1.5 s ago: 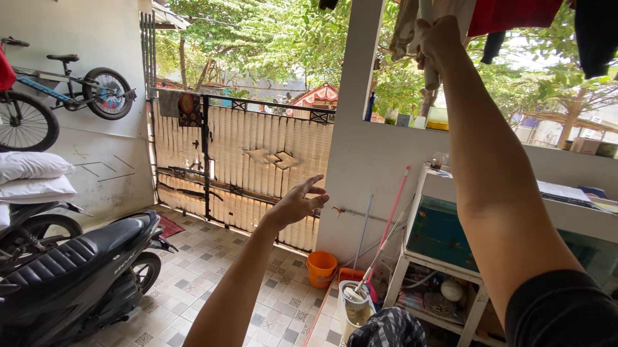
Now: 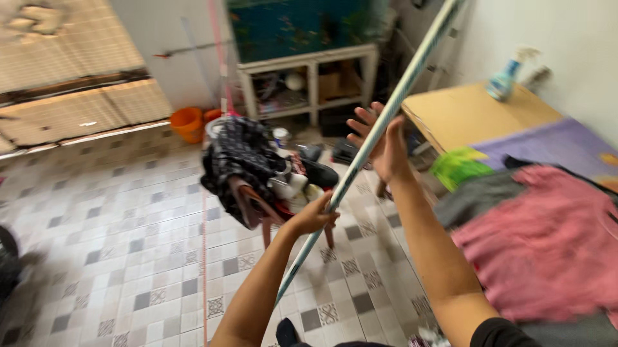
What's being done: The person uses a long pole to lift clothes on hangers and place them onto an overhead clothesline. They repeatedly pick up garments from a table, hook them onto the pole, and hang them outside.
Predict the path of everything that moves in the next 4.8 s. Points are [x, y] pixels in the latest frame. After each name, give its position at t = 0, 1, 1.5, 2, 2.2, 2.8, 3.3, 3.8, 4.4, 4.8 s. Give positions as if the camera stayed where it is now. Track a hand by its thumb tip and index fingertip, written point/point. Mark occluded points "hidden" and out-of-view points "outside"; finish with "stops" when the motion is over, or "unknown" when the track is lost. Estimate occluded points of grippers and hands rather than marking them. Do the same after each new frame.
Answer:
long light-blue pole: [372, 140] [499, 286] [550, 252] [496, 278] [494, 279] [508, 228] [443, 122] [245, 89] [6, 36] outside
pink T-shirt on a hanger: [546, 246] [546, 246] [546, 246] [546, 246] [546, 246] [570, 212] [538, 63] [257, 5] outside outside
left hand: [338, 216]/[339, 199] [440, 317]/[447, 319] [425, 305]/[437, 300] [412, 320]/[408, 320] [416, 327]/[416, 329] [385, 311]/[385, 302] [339, 290]/[329, 287] [272, 214]/[269, 211] [78, 141]/[69, 121] [14, 108]/outside
right hand: [399, 121]/[377, 110] [536, 263]/[530, 269] [572, 232]/[574, 239] [530, 263]/[524, 264] [528, 261]/[523, 261] [511, 221]/[510, 222] [434, 150]/[434, 142] [260, 193]/[249, 160] [157, 249]/[164, 250] [73, 172]/[80, 169]

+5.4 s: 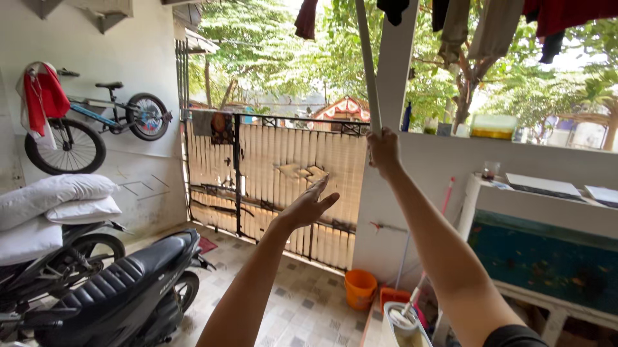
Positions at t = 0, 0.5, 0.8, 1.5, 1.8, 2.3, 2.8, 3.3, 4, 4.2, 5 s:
long light-blue pole: [366, 43] [364, 22] [360, 36] [295, 177] [272, 240] outside outside hidden hidden hidden outside
pink T-shirt on a hanger: [307, 17] [331, 8] [318, 22] hidden hidden hidden hidden hidden hidden hidden hidden
left hand: [338, 195]/[325, 174] [330, 183]/[318, 161] [326, 186]/[314, 166] [286, 214]/[288, 209] [275, 253]/[280, 238] outside outside unknown
right hand: [369, 135]/[369, 138] [363, 65]/[366, 71] [357, 63]/[360, 69] [307, 286]/[304, 289] outside outside outside unknown

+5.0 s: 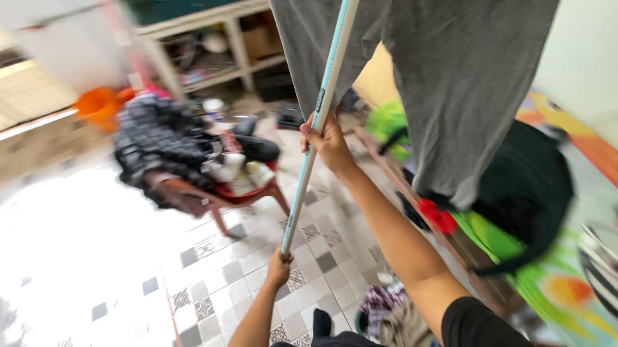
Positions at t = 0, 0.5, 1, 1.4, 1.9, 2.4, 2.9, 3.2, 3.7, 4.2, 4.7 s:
long light-blue pole: [325, 96] [91, 74] outside outside outside hidden hidden hidden outside outside [156, 211]
gray pants on a hanger: [444, 63] outside outside outside hidden hidden hidden hidden hidden hidden hidden
left hand: [292, 253]/[289, 245] [187, 240]/[179, 233] outside outside outside outside outside outside outside outside [152, 284]/[161, 267]
right hand: [302, 127]/[309, 125] [88, 164]/[74, 117] [67, 316]/[81, 312] [32, 312]/[68, 313] outside outside unknown

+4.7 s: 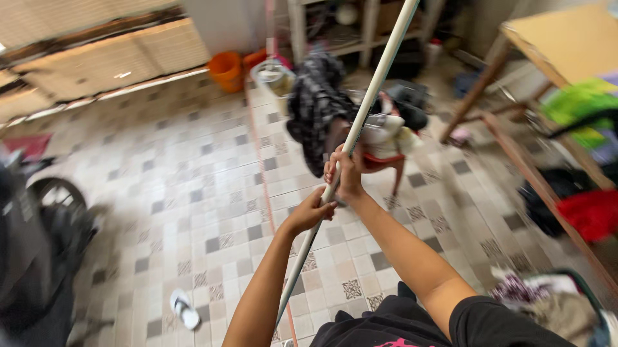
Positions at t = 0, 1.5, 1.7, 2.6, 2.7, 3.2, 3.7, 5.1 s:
long light-blue pole: [352, 135] outside outside outside outside outside [498, 37] outside
left hand: [337, 203]/[335, 193] outside outside [580, 256]/[579, 253] [556, 253]/[557, 249] [477, 243]/[471, 235] [414, 192]/[409, 186] [176, 71]/[153, 51]
right hand: [335, 153]/[340, 156] outside outside outside outside outside [517, 57]/[522, 29] [229, 57]/[236, 64]

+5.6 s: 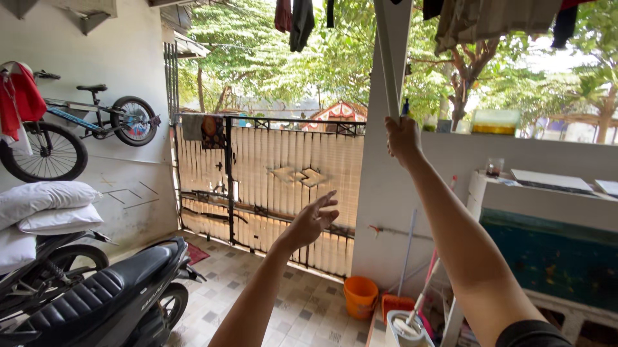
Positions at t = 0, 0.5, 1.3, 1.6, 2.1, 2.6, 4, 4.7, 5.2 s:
long light-blue pole: [387, 53] [380, 26] [359, 131] [328, 209] outside outside hidden hidden outside
left hand: [336, 212]/[334, 191] [334, 214]/[337, 203] [322, 261]/[323, 245] [319, 279]/[331, 272] outside outside unknown
right hand: [387, 118]/[389, 129] [376, 61]/[380, 72] [354, 205]/[357, 213] outside outside outside unknown

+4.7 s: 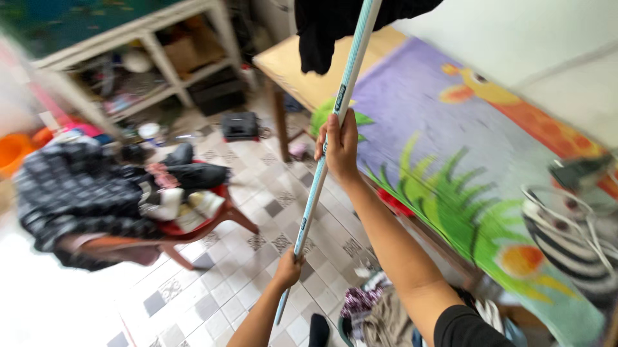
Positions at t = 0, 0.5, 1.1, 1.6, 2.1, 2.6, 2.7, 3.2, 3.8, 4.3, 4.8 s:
long light-blue pole: [336, 120] [37, 108] outside hidden hidden hidden hidden outside outside [267, 175] [349, 149]
black garment on a hanger: [343, 19] outside hidden hidden hidden hidden hidden hidden hidden hidden hidden
left hand: [303, 256]/[299, 250] [137, 256]/[124, 246] outside outside unknown
right hand: [332, 116]/[331, 122] [65, 220]/[46, 181] outside outside outside unknown

